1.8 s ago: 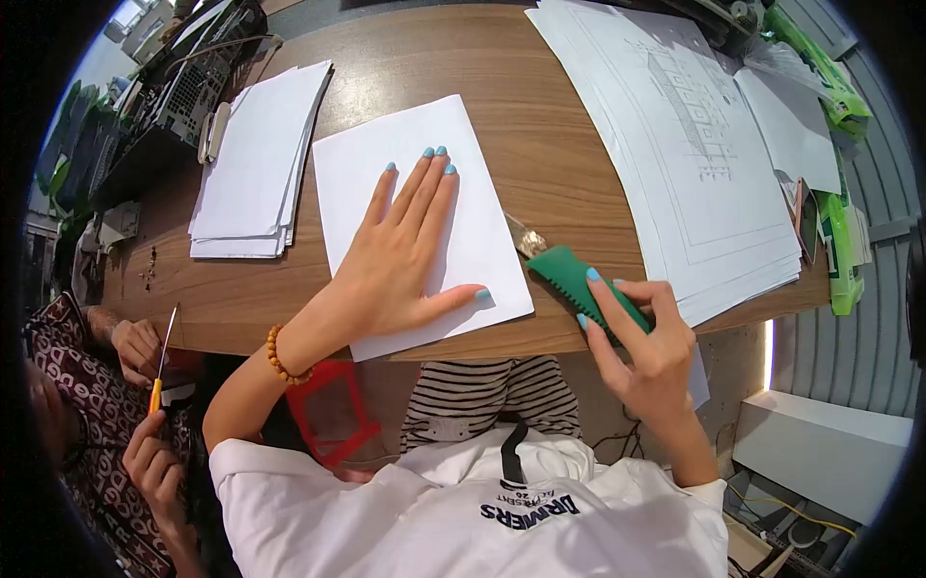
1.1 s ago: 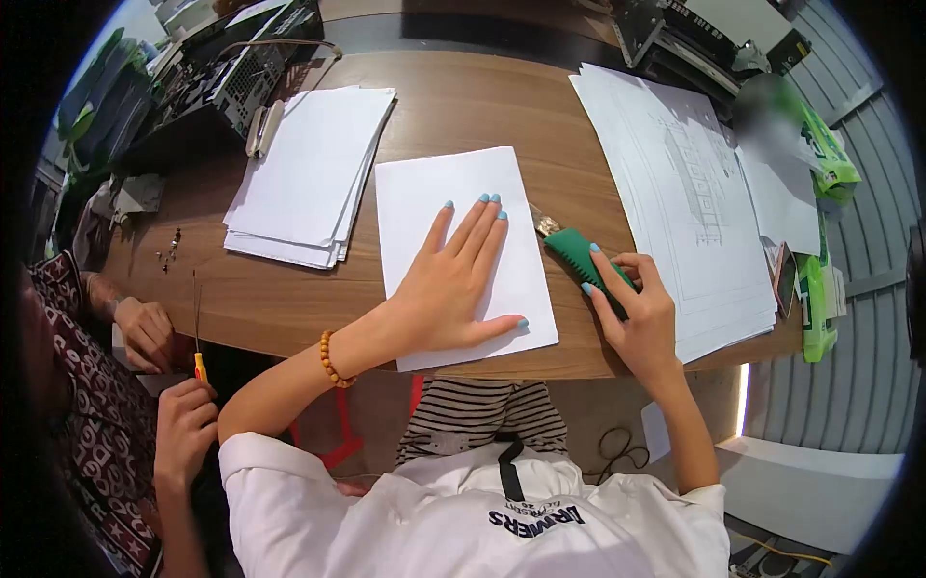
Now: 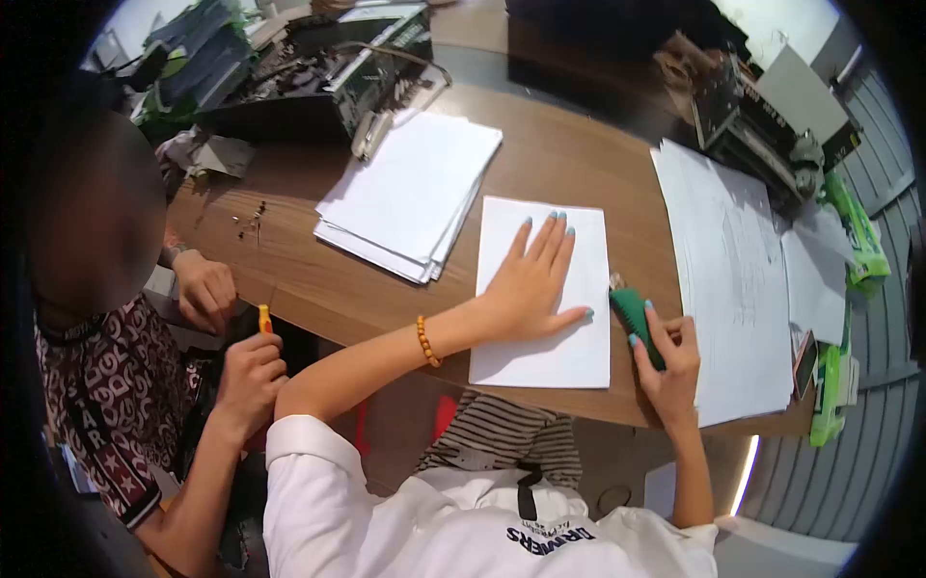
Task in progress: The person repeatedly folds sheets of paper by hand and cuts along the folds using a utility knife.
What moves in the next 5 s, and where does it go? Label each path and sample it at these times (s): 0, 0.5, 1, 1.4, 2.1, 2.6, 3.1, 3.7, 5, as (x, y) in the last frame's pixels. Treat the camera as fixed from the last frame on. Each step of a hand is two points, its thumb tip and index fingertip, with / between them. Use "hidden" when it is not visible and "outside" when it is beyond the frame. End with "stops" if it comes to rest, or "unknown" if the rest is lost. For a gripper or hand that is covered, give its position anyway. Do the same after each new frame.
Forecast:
green utility knife: (631, 312) (633, 323) (620, 314) (621, 284) (788, 295) stops
small folded white paper: (543, 293) (542, 297) (543, 297) (544, 294) (545, 294) (520, 196) (413, 181) stops
large white sheet with technical drawing: (728, 282) (728, 282) (728, 282) (728, 282) (728, 282) (728, 282) (728, 282) (728, 282) (747, 284)
left hand: (582, 311)/(566, 235) (580, 315)/(570, 237) (579, 315)/(566, 238) (577, 315)/(568, 235) (581, 318)/(571, 218) (516, 314)/(463, 217) (427, 237)/(405, 222) (666, 313)/(674, 283) (692, 382)/(693, 366)
right hand: (641, 344)/(650, 308) (646, 348)/(652, 312) (644, 346)/(651, 311) (647, 309)/(652, 272) (646, 276)/(631, 264) (556, 179)/(550, 188) (461, 164)/(469, 169) (723, 292)/(745, 272) (735, 395)/(742, 371)

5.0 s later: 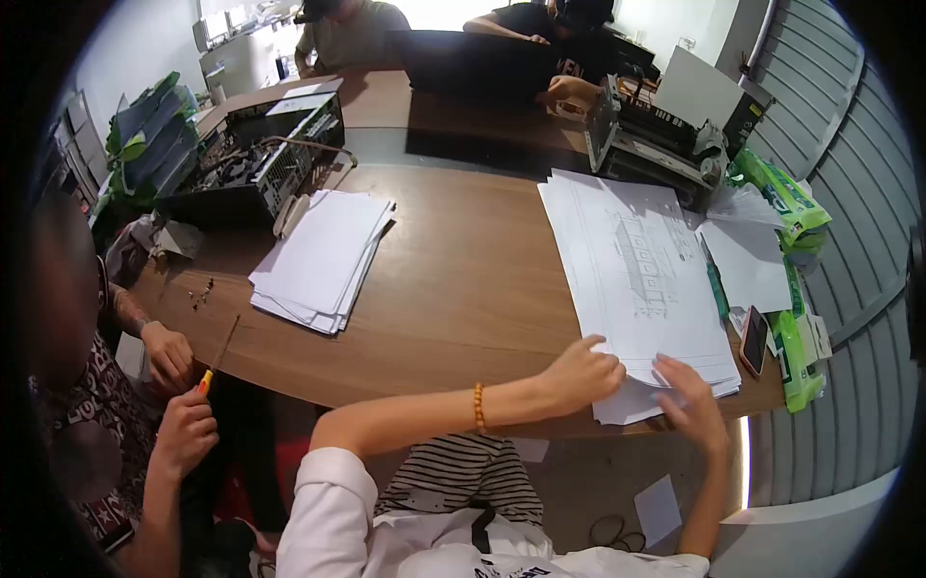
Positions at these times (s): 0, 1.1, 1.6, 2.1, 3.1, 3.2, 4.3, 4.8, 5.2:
large white sheet with technical drawing: (641, 277) (495, 366) (461, 332) (453, 339) (483, 313) (484, 312) (492, 322) (493, 324) (501, 324)
left hand: (609, 386)/(607, 371) (374, 365)/(377, 360) (410, 409)/(403, 351) (456, 408)/(449, 359) (462, 358)/(467, 318) (462, 355)/(468, 316) (489, 253)/(481, 255) (489, 248)/(483, 250) (489, 251)/(486, 249)
right hand: (664, 387)/(664, 362) (515, 485)/(513, 453) (489, 408)/(477, 344) (492, 392)/(479, 335) (508, 391)/(498, 330) (511, 389)/(499, 327) (511, 389)/(508, 325) (511, 382)/(509, 323) (436, 425)/(451, 348)

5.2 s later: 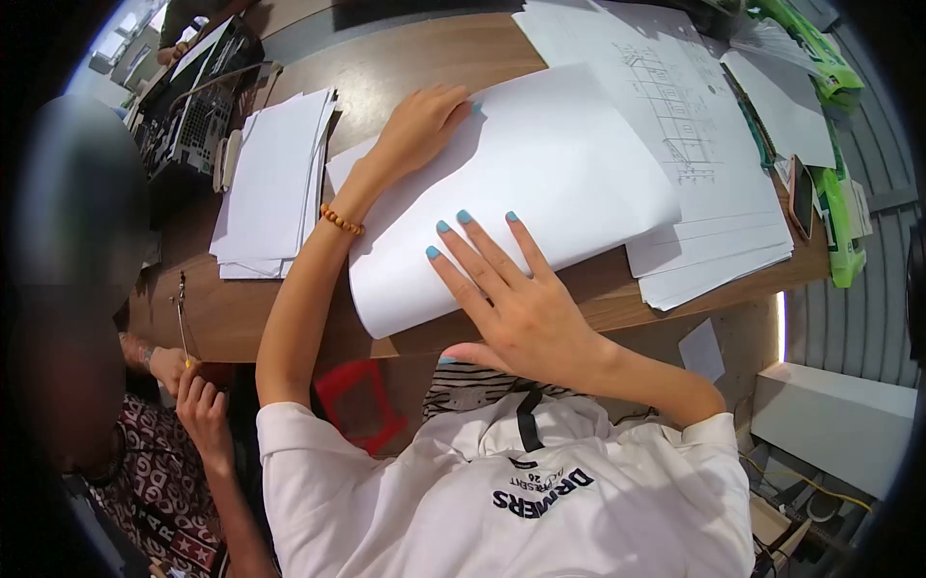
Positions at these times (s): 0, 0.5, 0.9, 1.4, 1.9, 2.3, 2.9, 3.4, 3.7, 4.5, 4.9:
large white sheet with technical drawing: (506, 191) (495, 202) (486, 206) (473, 209) (482, 212) (499, 208) (500, 205) (490, 189) (469, 154) (406, 196) (428, 204)
left hand: (466, 108)/(463, 105) (468, 106)/(455, 106) (470, 109)/(468, 107) (471, 109)/(465, 114) (471, 110)/(467, 110) (463, 109)/(460, 104) (456, 116)/(453, 114) (415, 111)/(403, 116) (382, 113)/(383, 119) (476, 180)/(456, 119) (581, 383)/(588, 283)
right hand: (452, 356)/(443, 258) (449, 385)/(434, 287) (439, 396)/(410, 330) (417, 418)/(385, 366) (472, 386)/(469, 277) (555, 373)/(570, 252) (598, 345)/(622, 225) (605, 300)/(625, 207) (517, 281)/(497, 193) (563, 235)/(521, 180) (754, 107)/(761, 94)

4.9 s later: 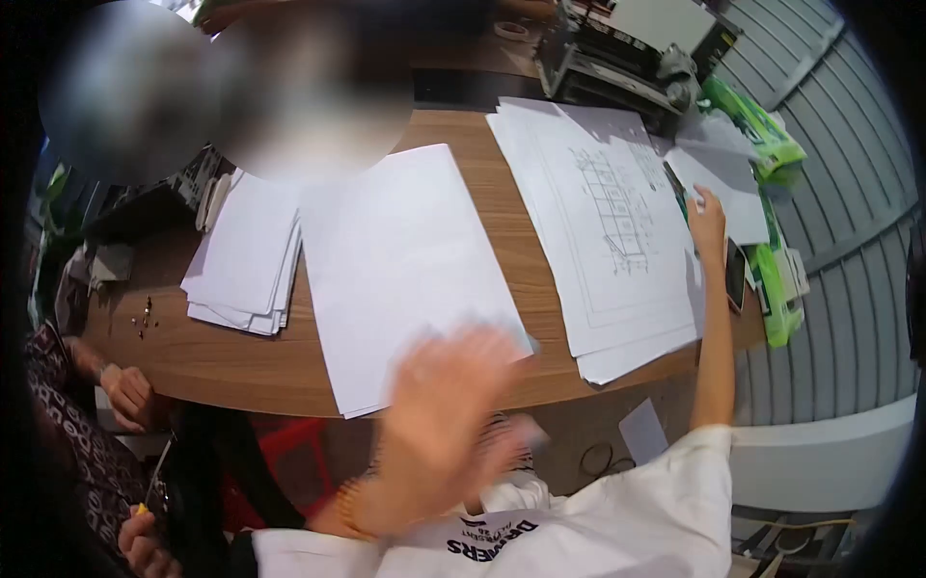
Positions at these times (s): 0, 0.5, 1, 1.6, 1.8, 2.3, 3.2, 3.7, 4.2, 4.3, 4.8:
green utility knife: (679, 192) (681, 192) (641, 336) (556, 442) (554, 441) (554, 456) (551, 445) (555, 452) (545, 440) stops
large white sheet with technical drawing: (405, 275) (405, 275) (405, 275) (398, 299) (400, 297) (403, 300) (406, 309) (405, 308) (404, 307) stops
left hand: (533, 427)/(539, 345) (664, 499)/(680, 462) (434, 418)/(440, 379) (452, 351)/(437, 304) (453, 354)/(439, 307) (454, 355)/(445, 310) (456, 374)/(461, 329) unknown
right hand: (688, 200)/(695, 187) (684, 204)/(693, 202) (656, 365)/(660, 341) (562, 467)/(579, 441) (561, 460)/(578, 435) (558, 478)/(572, 445) (556, 469)/(572, 438) (566, 476)/(577, 445) (550, 465)/(565, 434) (555, 466)/(568, 434) (555, 459)/(569, 426)

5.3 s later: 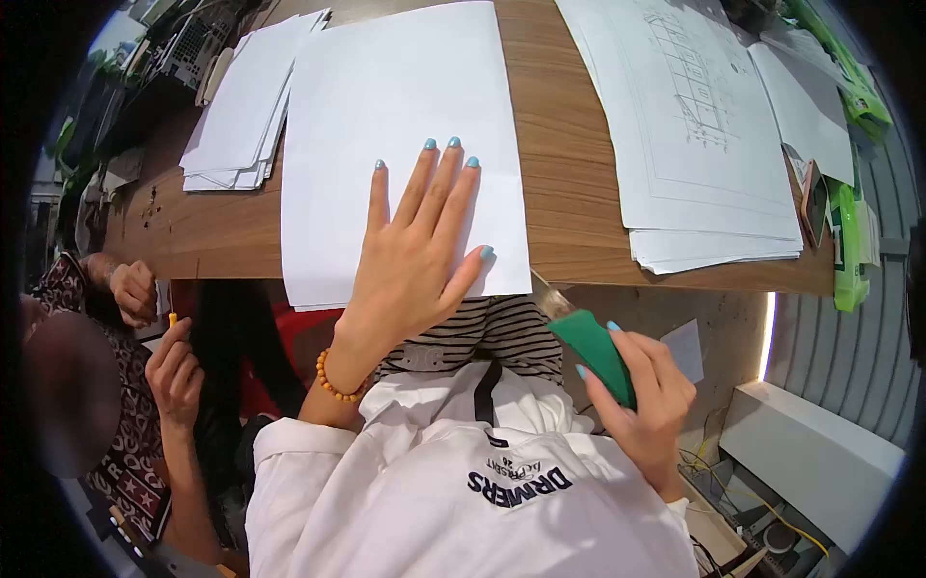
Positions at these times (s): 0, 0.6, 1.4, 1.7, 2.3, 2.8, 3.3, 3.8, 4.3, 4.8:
green utility knife: (583, 338) (572, 300) (562, 251) (554, 173) (546, 51) (635, 37) (640, 45) stops
large white sheet with technical drawing: (405, 152) (407, 147) (399, 150) (396, 151) (385, 144) (382, 145) (392, 199) (418, 149) stops
right hand: (595, 369)/(619, 331) (583, 329)/(603, 287) (567, 270)/(590, 226) (557, 198)/(578, 159) (544, 56)/(566, 42) (633, 49)/(649, 24) (526, 322)/(509, 244) (540, 239)/(566, 192) (497, 248)/(470, 200) (495, 244)/(467, 198)

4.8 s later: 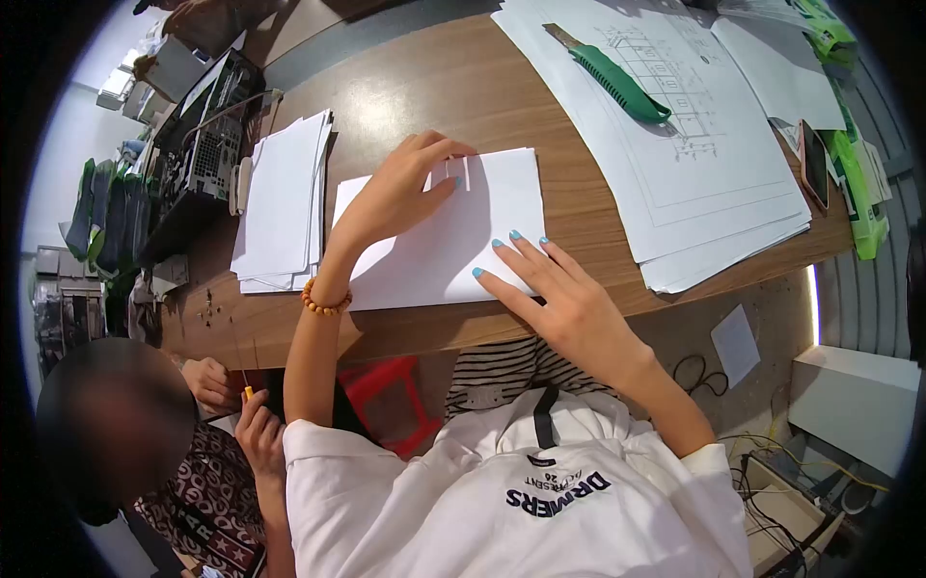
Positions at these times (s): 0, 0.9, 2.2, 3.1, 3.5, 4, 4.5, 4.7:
green utility knife: (611, 77) (611, 77) (611, 77) (590, 356) (578, 355) (567, 350) (553, 323) (538, 280)
large white sheet with technical drawing: (441, 234) (425, 240) (428, 248) (417, 222) (417, 221) (417, 220) (412, 218) hidden
left hand: (444, 185)/(469, 155) (461, 287)/(457, 230) (425, 373)/(362, 332) (437, 243)/(429, 197) unknown
right hand: (522, 305)/(490, 274) (509, 338)/(490, 281) (543, 368)/(546, 277) (616, 379)/(613, 347) (606, 382)/(600, 352) (594, 381)/(588, 349) (575, 361)/(567, 320) (567, 314)/(554, 271)

